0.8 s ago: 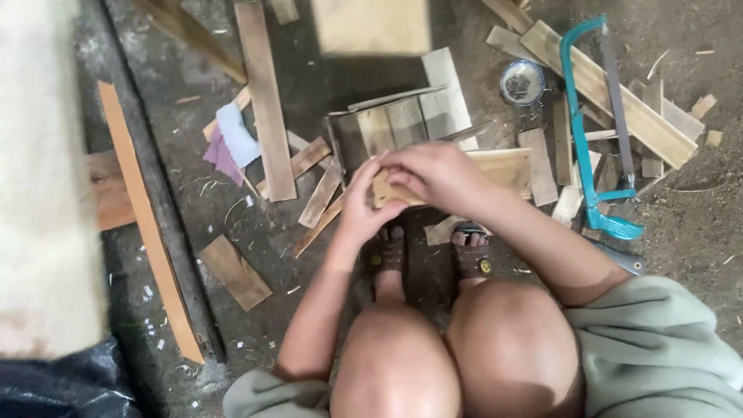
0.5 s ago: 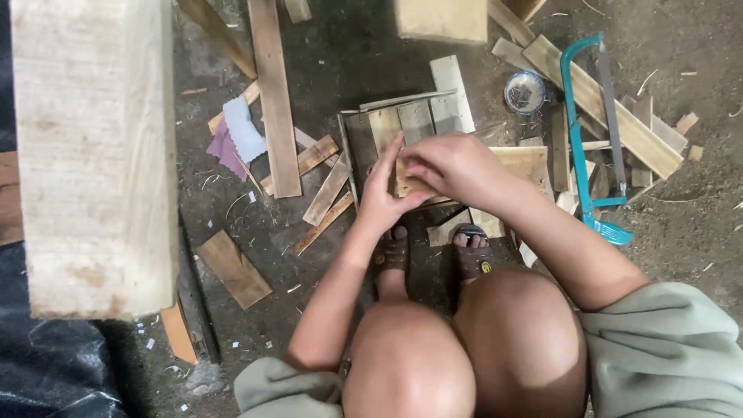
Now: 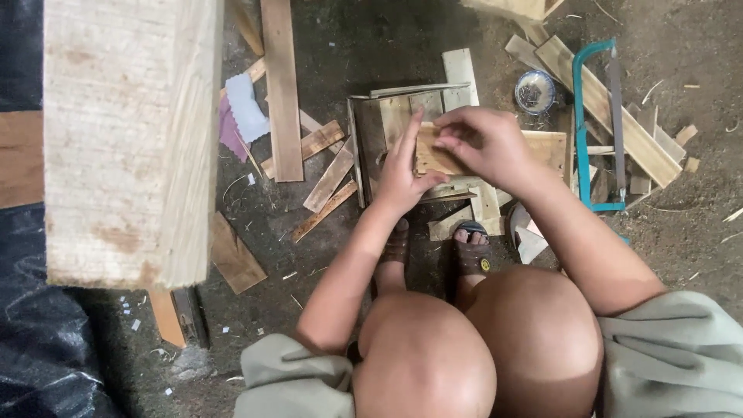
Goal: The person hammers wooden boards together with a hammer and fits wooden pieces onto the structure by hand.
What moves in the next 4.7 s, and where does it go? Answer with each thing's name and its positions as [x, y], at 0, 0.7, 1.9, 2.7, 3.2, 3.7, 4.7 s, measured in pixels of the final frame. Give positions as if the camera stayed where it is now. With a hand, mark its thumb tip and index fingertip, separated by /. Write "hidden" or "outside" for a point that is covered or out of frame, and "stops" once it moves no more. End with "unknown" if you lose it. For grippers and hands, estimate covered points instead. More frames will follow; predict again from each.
left hand: [455, 184]/[420, 109] [454, 192]/[423, 123] [455, 187]/[421, 117] [457, 179]/[411, 110] [459, 179]/[427, 132] [458, 201]/[427, 138] [451, 181]/[441, 145]
right hand: [436, 145]/[434, 127] [428, 158]/[421, 140] [437, 145]/[441, 125] [451, 117]/[459, 103] [449, 130]/[454, 105] [445, 143]/[450, 118] [436, 158]/[442, 128]

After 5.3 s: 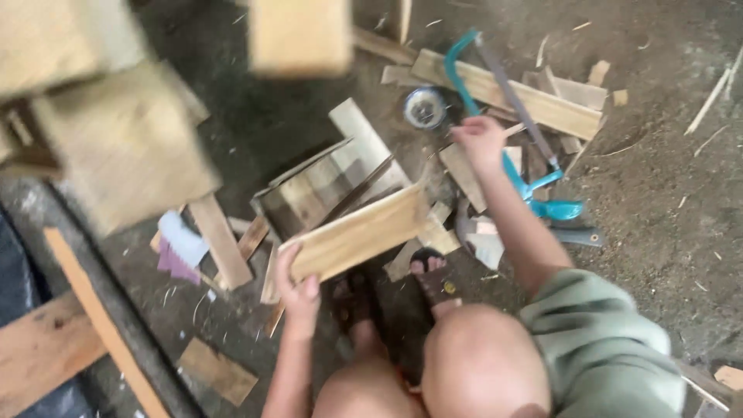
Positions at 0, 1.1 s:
light wooden box frame: [354, 232] [354, 252]
left hand: [312, 271]/[299, 243] [302, 299]/[275, 262]
right hand: [454, 131]/[465, 124] [427, 130]/[418, 124]

